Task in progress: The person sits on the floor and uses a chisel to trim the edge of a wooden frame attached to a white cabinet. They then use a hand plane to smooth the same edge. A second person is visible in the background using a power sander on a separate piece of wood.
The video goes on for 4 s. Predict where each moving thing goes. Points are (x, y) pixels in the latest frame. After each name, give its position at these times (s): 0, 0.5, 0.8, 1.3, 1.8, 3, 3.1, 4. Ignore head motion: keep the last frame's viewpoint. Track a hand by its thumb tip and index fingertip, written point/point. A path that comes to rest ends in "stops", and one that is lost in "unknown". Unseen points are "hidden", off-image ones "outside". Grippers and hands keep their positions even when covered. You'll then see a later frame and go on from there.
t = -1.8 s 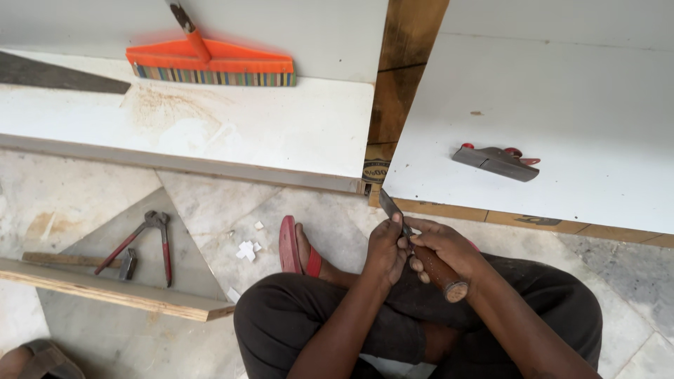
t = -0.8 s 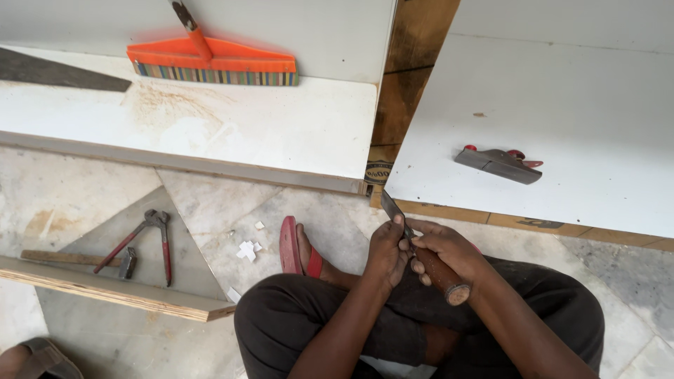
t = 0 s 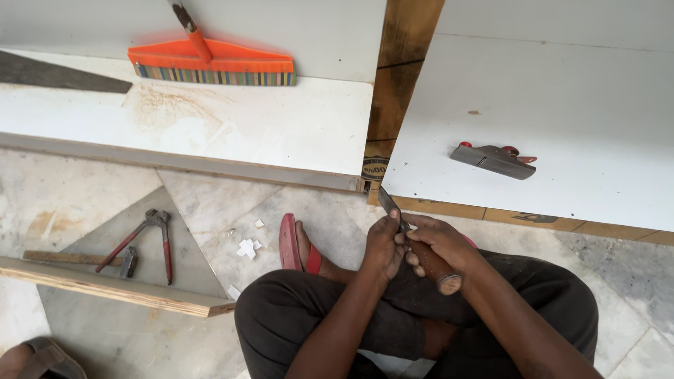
wooden-handled chisel: (415, 240) (415, 242) (412, 235) (413, 240) (431, 254) (439, 268) (437, 270) (427, 272)
left hand: (392, 208)/(403, 221) (392, 207)/(400, 220) (393, 208)/(404, 220) (392, 209)/(405, 221) (415, 222)/(419, 235) (382, 197)/(380, 207) (386, 193)/(378, 204) (383, 226)/(386, 233)
right hand: (410, 234)/(399, 219) (409, 232)/(399, 220) (409, 229)/(397, 215) (409, 229)/(399, 217) (430, 246)/(416, 240) (439, 267)/(426, 252) (437, 268)/(425, 252) (427, 270)/(410, 254)

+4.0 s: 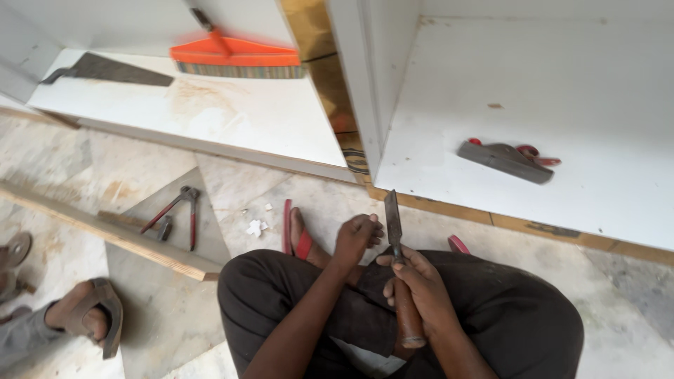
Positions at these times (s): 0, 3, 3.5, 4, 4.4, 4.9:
wooden-handled chisel: (400, 266) hidden hidden (323, 246) (266, 276) (316, 168)

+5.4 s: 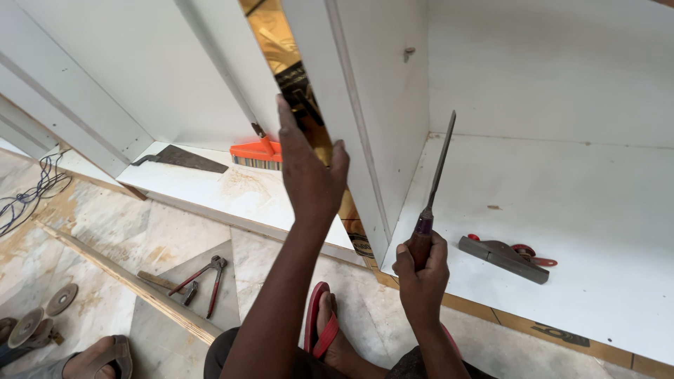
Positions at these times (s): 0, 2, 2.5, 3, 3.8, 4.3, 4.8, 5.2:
wooden-handled chisel: (429, 208) (388, 190) (450, 229) (539, 259) (558, 271) stops
metal hand plane with red knob: (505, 258) (505, 258) (505, 258) (505, 258) (507, 254) (473, 254) (366, 230) (358, 191)
left hand: (341, 144)/(279, 102) outside (332, 173)/(316, 160) (356, 295)/(356, 294) (360, 302)/(359, 301) (357, 291)/(349, 276) (384, 236)/(322, 192) (372, 192)/(302, 152)
right hand: (400, 249)/(416, 233) (366, 188)/(380, 178) (457, 243)/(464, 236) (565, 271)/(578, 277) (511, 251)/(531, 242) (466, 266)/(488, 249) (367, 246)/(378, 218) (363, 205)/(372, 185)

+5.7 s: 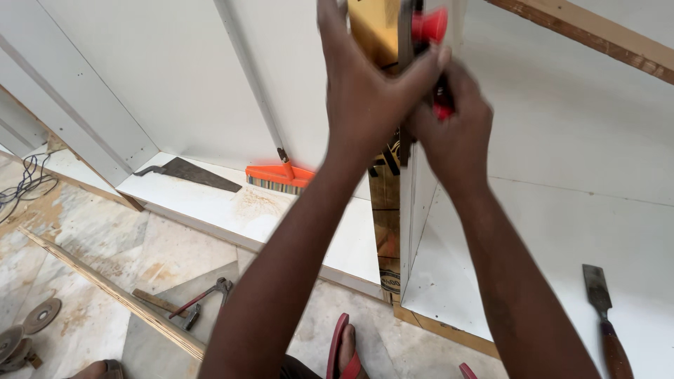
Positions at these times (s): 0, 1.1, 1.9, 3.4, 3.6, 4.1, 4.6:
metal hand plane with red knob: (424, 63) (419, 117) outside (411, 273) (411, 293) (436, 180) (409, 293)
left hand: (437, 63)/outside (429, 109)/(322, 47) outside (416, 276)/(362, 233) (414, 291)/(370, 251) (423, 177)/(360, 132) (408, 292)/(365, 251)
right hand: (413, 102)/(432, 70) (404, 142)/(426, 113) outside (400, 290)/(411, 262) (401, 308)/(410, 281) (414, 212)/(434, 175) (398, 313)/(404, 286)

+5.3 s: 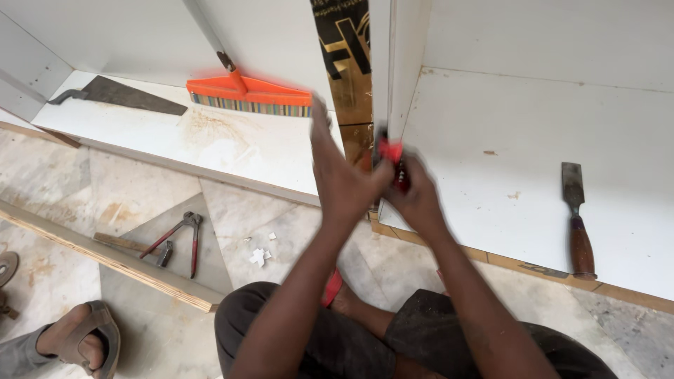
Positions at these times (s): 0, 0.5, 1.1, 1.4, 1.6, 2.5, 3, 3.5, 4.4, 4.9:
metal hand plane with red knob: (392, 164) (398, 105) (392, 193) (421, 23) (399, 129) (382, 175) outside (393, 117) (379, 7) (372, 80)
left hand: (386, 163)/(314, 109) (386, 101)/(300, 32) (394, 185)/(327, 134) (391, 28)/outside (398, 113)/(304, 41) (386, 162)/(315, 104) outside (393, 108)/(301, 19) outside (373, 42)/outside
right hand: (376, 189)/(390, 155) (383, 142)/(403, 97) (376, 213)/(386, 183) (387, 79)/(416, 16) (380, 160)/(397, 118) (364, 195)/(378, 164) (360, 45)/outside (375, 152)/(392, 104) (355, 64)/outside (345, 106)/(367, 58)

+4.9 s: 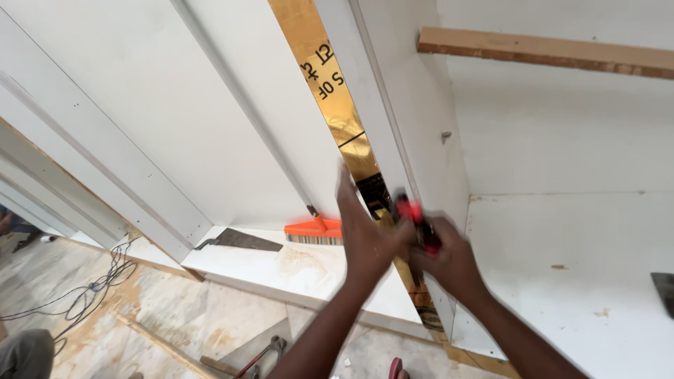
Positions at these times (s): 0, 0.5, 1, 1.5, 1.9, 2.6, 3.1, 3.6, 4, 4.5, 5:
metal hand plane with red knob: (415, 227) (374, 23) (434, 263) (441, 264) (425, 223) outside (457, 313) (440, 291) (441, 266) (460, 302) (447, 263)
left hand: (409, 208)/(338, 153) (345, 0)/outside (427, 252)/(360, 214) (433, 256)/(369, 216) (413, 223)/(344, 186) outside/(470, 374) (468, 334)/(440, 287) (449, 296)/(377, 244) (437, 245)/(375, 220) (449, 286)/(393, 256) (438, 254)/(374, 228)
right hand: (401, 244)/(413, 210) (343, 16)/(361, 1) (426, 283)/(436, 249) (429, 287)/(439, 253) (418, 254)/(430, 213) (477, 360)/(470, 375) (450, 356)/(474, 310) (433, 319)/(450, 287) (429, 294)/(444, 263) (448, 325)/(461, 295) (436, 297)/(452, 263)

